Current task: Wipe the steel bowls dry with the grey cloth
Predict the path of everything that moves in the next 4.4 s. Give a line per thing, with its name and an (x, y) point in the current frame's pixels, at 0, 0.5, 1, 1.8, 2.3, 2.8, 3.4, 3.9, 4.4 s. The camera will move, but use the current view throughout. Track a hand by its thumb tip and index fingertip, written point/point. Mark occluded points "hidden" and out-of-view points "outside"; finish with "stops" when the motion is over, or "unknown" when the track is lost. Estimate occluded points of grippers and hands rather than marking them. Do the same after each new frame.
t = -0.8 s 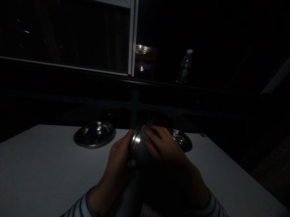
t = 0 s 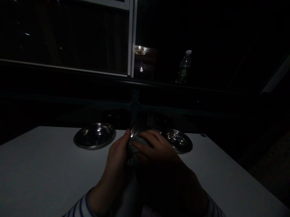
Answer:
grey cloth: (139, 145) (140, 140) (146, 147) (142, 138) (142, 137) (143, 138) (148, 145) (137, 144) (140, 144)
left hand: (133, 131)/(137, 133) (129, 132)/(135, 134) (136, 134)/(141, 139) (129, 133)/(137, 134) (129, 132)/(138, 137) (130, 132)/(137, 136) (138, 131)/(145, 139) (131, 130)/(136, 132) (135, 131)/(139, 136)
right hand: (139, 152)/(133, 142) (136, 152)/(130, 145) (148, 139)/(144, 129) (136, 152)/(130, 143) (134, 152)/(130, 144) (135, 151)/(130, 141) (150, 138)/(148, 125) (134, 152)/(129, 141) (142, 147)/(137, 136)

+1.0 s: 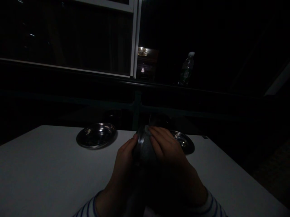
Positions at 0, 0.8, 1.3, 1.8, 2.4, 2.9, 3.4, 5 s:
grey cloth: (149, 148) (144, 138) (145, 138) (145, 139) (150, 145) (140, 145) (143, 145) (142, 144)
left hand: (138, 135)/(144, 139) (132, 133)/(139, 135) (132, 132)/(140, 138) (133, 133)/(140, 137) (141, 132)/(148, 139) (134, 130)/(139, 132) (138, 131)/(142, 136) (131, 132)/(136, 139)
right hand: (151, 140)/(146, 130) (139, 152)/(133, 143) (137, 153)/(132, 144) (138, 152)/(133, 142) (153, 139)/(150, 126) (137, 152)/(131, 141) (145, 147)/(140, 136) (137, 151)/(132, 141)

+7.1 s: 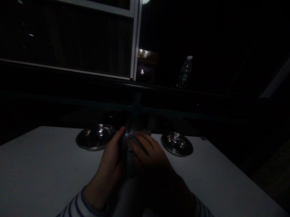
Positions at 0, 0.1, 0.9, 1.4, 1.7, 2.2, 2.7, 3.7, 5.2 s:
steel bowl: (135, 137) (134, 136) (141, 142) (143, 145) (142, 143) (142, 144) (145, 145) (148, 148) (135, 139)
grey cloth: (137, 142) (139, 141) (141, 147) (140, 147) (139, 147) (140, 146) (149, 148) (154, 148) (145, 140)
right hand: (134, 154)/(130, 142) (132, 154)/(127, 144) (144, 148)/(138, 139) (142, 149)/(137, 140) (139, 150)/(134, 143) (139, 152)/(133, 145) (152, 142)/(146, 133) (155, 139)/(150, 133) (127, 163)/(124, 159)

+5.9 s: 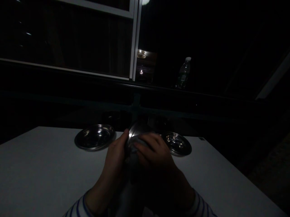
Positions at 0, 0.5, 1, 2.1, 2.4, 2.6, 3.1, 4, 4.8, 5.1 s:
steel bowl: (138, 137) (138, 137) (141, 141) (141, 142) (144, 148) (142, 142) (142, 146) (145, 149) (140, 144) (143, 148)
grey cloth: (140, 146) (144, 141) (139, 146) (139, 146) (150, 147) (141, 146) (141, 146) (152, 147) (144, 143) (142, 148)
left hand: (130, 131)/(134, 137) (130, 131)/(134, 136) (132, 132)/(136, 142) (134, 132)/(134, 145) (136, 134)/(138, 153) (132, 133)/(137, 146) (132, 135)/(135, 145) (137, 135)/(136, 150) (132, 135)/(136, 142) (139, 145)/(137, 140)
right hand: (139, 150)/(134, 143) (135, 155)/(131, 149) (140, 150)/(135, 142) (139, 150)/(134, 143) (154, 138)/(150, 132) (137, 154)/(132, 148) (142, 147)/(138, 140) (154, 137)/(150, 131) (133, 156)/(130, 148) (143, 146)/(140, 137)

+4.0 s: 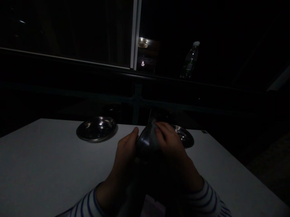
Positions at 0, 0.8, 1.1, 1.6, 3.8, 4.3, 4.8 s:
steel bowl: (148, 141) (142, 136) (145, 140) (140, 132) hidden (138, 131) (147, 138)
grey cloth: (154, 139) (147, 135) (144, 140) (144, 134) (139, 140) (147, 133) (146, 140)
left hand: (139, 127)/(138, 142) (134, 127)/(138, 134) (141, 137)/(139, 132) (134, 124)/(138, 129) unknown
right hand: (157, 129)/(152, 123) (136, 148)/(132, 140) (145, 138)/(142, 129) (136, 147)/(132, 140) (145, 139)/(141, 131) (129, 155)/(126, 148) (149, 136)/(146, 127)

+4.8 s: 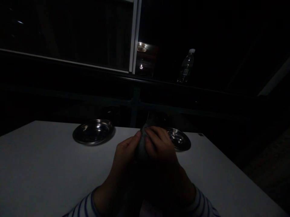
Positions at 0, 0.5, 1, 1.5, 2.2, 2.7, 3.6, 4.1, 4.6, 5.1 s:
steel bowl: (145, 141) (140, 134) (136, 133) (144, 141) (144, 143) (142, 141) (141, 141) (145, 144) stops
grey cloth: (144, 143) (140, 139) (144, 136) (153, 142) (146, 143) (142, 140) (142, 141) (147, 143) (149, 143) (145, 144)
left hand: (142, 131)/(145, 141) (133, 127)/(137, 134) (129, 126)/(133, 133) (138, 130)/(142, 141) (135, 131)/(137, 145) (134, 130)/(138, 138) (131, 129)/(135, 143) (136, 130)/(139, 149) (139, 129)/(140, 150) (138, 128)/(140, 148)
right hand: (146, 139)/(143, 130) (135, 148)/(132, 140) (129, 155)/(125, 148) (153, 133)/(148, 128) (148, 138)/(144, 129) (139, 148)/(135, 140) (137, 150)/(133, 142) (150, 137)/(145, 129) (151, 136)/(147, 129) (147, 139)/(143, 131)

